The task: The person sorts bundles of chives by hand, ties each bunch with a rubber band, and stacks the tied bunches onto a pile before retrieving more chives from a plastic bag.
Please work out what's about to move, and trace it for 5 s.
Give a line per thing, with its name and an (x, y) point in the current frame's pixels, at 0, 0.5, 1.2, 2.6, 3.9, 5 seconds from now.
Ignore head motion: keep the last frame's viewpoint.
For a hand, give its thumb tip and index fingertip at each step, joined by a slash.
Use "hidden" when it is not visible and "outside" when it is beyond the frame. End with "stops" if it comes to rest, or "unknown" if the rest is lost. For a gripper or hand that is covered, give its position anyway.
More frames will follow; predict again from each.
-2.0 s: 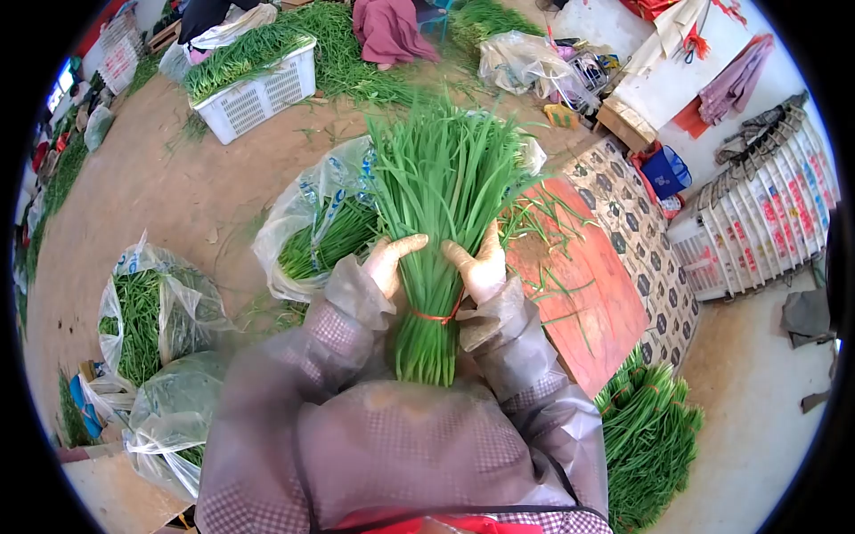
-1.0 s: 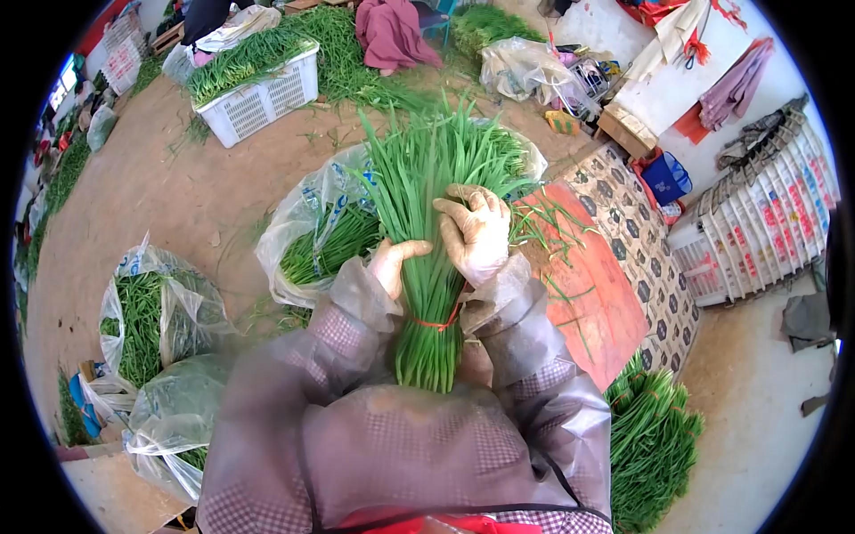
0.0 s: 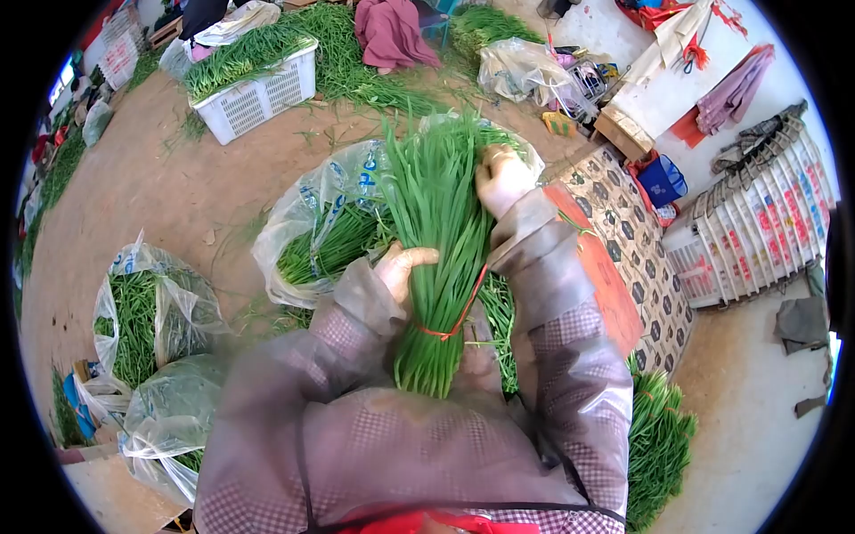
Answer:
chive bundle tied with red band: (441, 254) (456, 251) (452, 252) (408, 215) (535, 218) (498, 215)
left hand: (434, 256)/(440, 232) (443, 262)/(454, 236) (432, 259)/(442, 236) (362, 189)/(382, 177) (541, 280)/(549, 222) (445, 185)/(498, 172)
right hand: (484, 167)/(484, 154) (506, 129)/(483, 115) (555, 83)/(545, 72) (503, 278)/(515, 224) (519, 262)/(584, 199) (575, 264)/(577, 241)

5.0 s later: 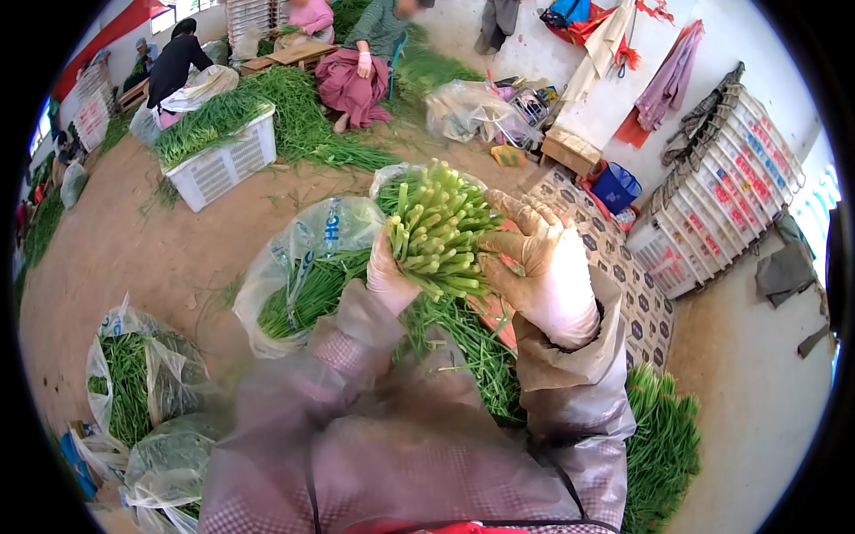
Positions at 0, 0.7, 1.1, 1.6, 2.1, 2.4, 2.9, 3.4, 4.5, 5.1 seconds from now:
chive bundle tied with red band: (434, 240) (416, 245) (396, 245) (372, 257) (353, 292) (349, 313) (375, 322) (376, 316) (370, 326) (380, 266)
left hand: (385, 222)/(430, 205) (423, 257)/(402, 207) (385, 256)/(393, 206) (377, 276)/(385, 219) (350, 321)/(351, 258) (344, 336)/(356, 292) (367, 338)/(389, 305) (371, 327)/(395, 305) (367, 327)/(383, 306) (379, 258)/(373, 225)
right hand: (493, 262)/(491, 243) (496, 267)/(497, 254) (477, 268)/(475, 248) (507, 257)/(501, 257) (624, 240)/(621, 233) (524, 300)/(517, 292) (411, 273)/(415, 221) (435, 234)/(430, 231) (599, 168)/(589, 167) (417, 226)/(413, 206)

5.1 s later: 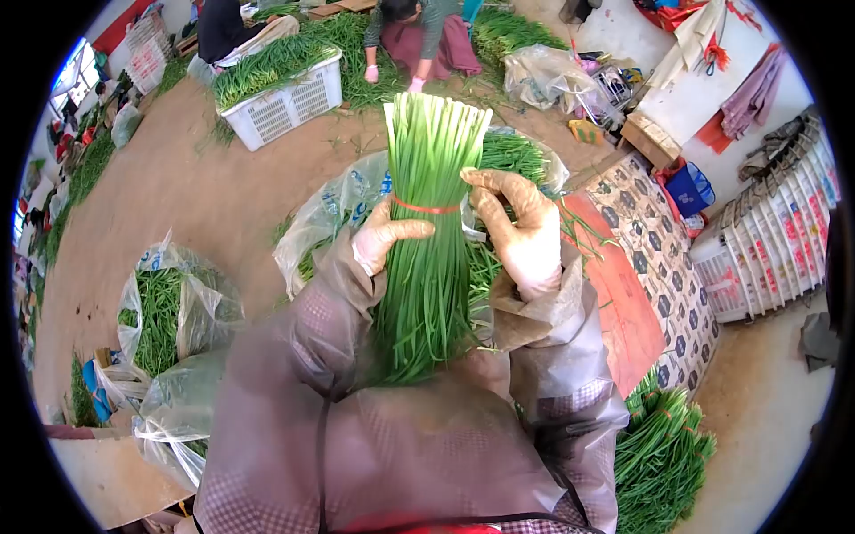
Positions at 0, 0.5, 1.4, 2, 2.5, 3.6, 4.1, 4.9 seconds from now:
chive bundle tied with red band: (427, 240) (438, 253) (411, 219) (387, 183) (383, 187) (414, 177) (415, 169) (448, 179)
left hand: (428, 230)/(428, 189) (454, 257)/(445, 199) (399, 191)/(403, 166) (346, 145)/(354, 131) (340, 145)/(355, 132) (377, 146)/(391, 138) (353, 132)/(371, 127) (386, 134)/(403, 129)
right hand: (477, 203)/(474, 178) (455, 181)/(474, 180) (626, 242)/(638, 185) (521, 274)/(516, 257) (550, 249)/(534, 262) (416, 254)/(432, 265) (499, 256)/(500, 238) (520, 262)/(518, 292)

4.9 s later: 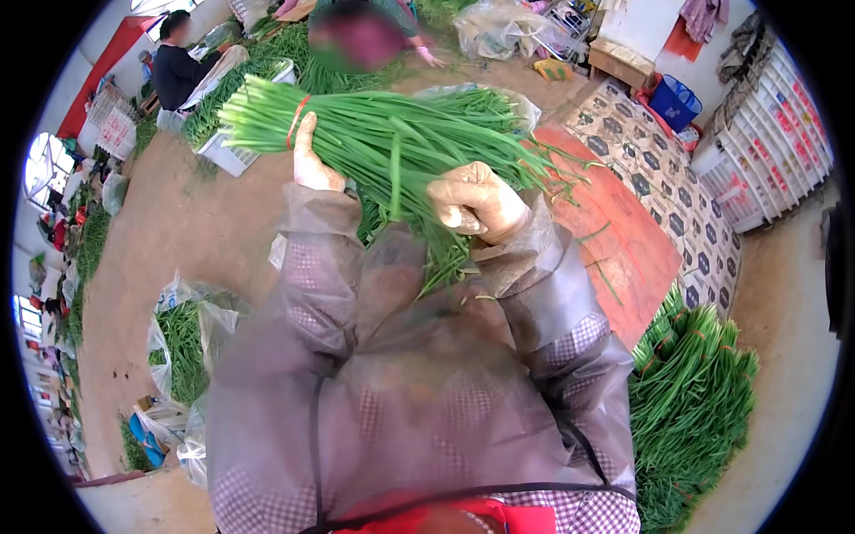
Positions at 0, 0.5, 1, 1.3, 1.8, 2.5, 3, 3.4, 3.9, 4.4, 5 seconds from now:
chive bundle tied with red band: (381, 136) (454, 131) (462, 118) (465, 132) (534, 153) (537, 169) (579, 190) (687, 259) (719, 292) (781, 382) (682, 342)
left hand: (310, 116)/(327, 107) (409, 75)/(410, 64) (394, 72)/(411, 69) (394, 84)/(410, 79) (503, 182)/(510, 126) (504, 208)/(501, 139) (504, 221)/(515, 161) (605, 277)/(628, 174) (603, 300)/(623, 243) (615, 364)/(656, 308) (506, 219)/(499, 187)
right hand: (442, 182)/(452, 213) (511, 319)/(522, 333) (492, 243)/(501, 259) (470, 363)/(459, 346) (564, 190)/(633, 113) (749, 210)/(737, 207) (552, 262)/(592, 166) (600, 276)/(636, 208) (619, 312)/(659, 249) (749, 375)/(762, 353) (660, 359)/(684, 358)

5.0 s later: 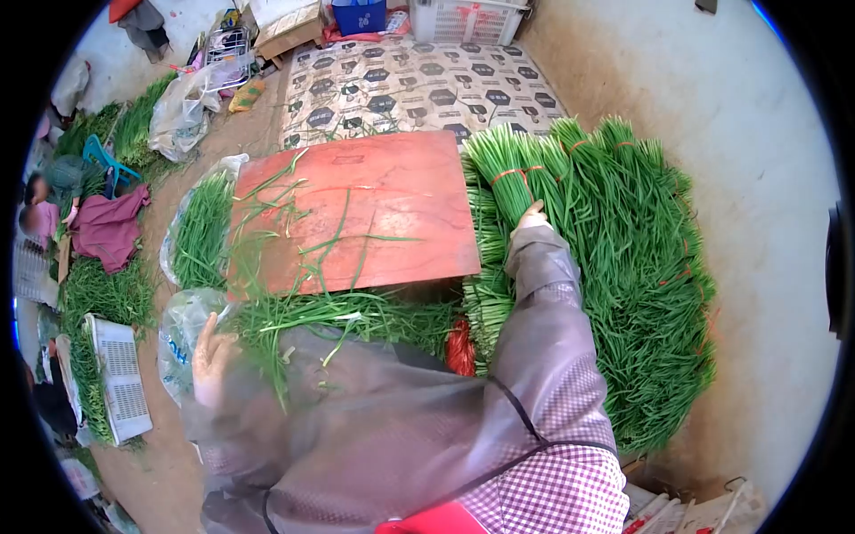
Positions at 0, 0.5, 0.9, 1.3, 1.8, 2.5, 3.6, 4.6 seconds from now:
chive bundle tied with red band: (518, 200) (503, 199) (468, 213) (468, 213) (468, 213) hidden hidden hidden
clear plastic bag with blue lettering: (187, 340) (187, 340) (187, 340) (187, 340) (187, 340) (207, 380) (205, 388) (211, 385)
red tie band: hidden hidden hidden (228, 250) (152, 330) hidden hidden hidden
left hand: (227, 344)/(213, 314) (221, 357)/(212, 335) (198, 338)/(212, 336) (269, 390)/(269, 385) (168, 400)/(163, 389) (229, 446)/(219, 443) (217, 454)/(206, 449) (229, 445)/(233, 449)
right hand: (522, 225)/(543, 200) (513, 228)/(536, 211) (410, 282)/(414, 290) (352, 182)/(344, 170) (373, 221)/(379, 215) (212, 398)/(211, 399) (203, 418)/(194, 420) (243, 423)/(245, 420)

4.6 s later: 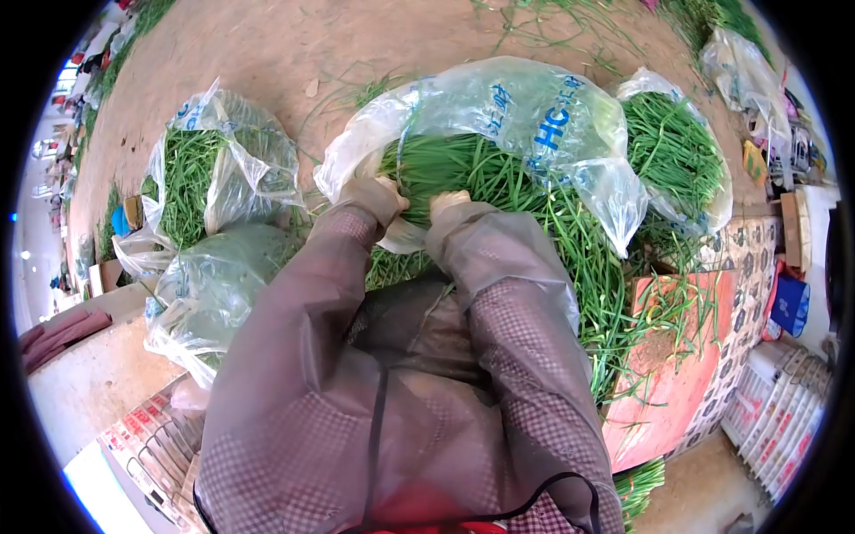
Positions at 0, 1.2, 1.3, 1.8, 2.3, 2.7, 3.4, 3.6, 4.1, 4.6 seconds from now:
clear plastic bag with blue lettering: (481, 140) (481, 140) (481, 140) (481, 140) (481, 140) (481, 140) (481, 140) (481, 140) (481, 140) (502, 138)
bunch of loose chives: (454, 180) (463, 184) (465, 184) (464, 196) (470, 193) (474, 202) (472, 205) (472, 204) (472, 215) (520, 270)
left hand: (405, 203)/(392, 196) (396, 215)/(406, 207) (403, 217)/(405, 210) (407, 212)/(410, 208) (435, 246)/(413, 215) (447, 269)/(426, 217) (423, 206)/(422, 204) (432, 215)/(435, 215) (434, 226)/(445, 244) (364, 130)/(380, 133)
right hand: (439, 212)/(441, 208) (447, 213)/(449, 202) (448, 212)/(449, 201) (413, 217)/(424, 206) (430, 201)/(433, 194) (438, 218)/(450, 208) (452, 209)/(435, 205) (443, 208)/(428, 207) (462, 221)/(432, 219) (536, 284)/(487, 270)

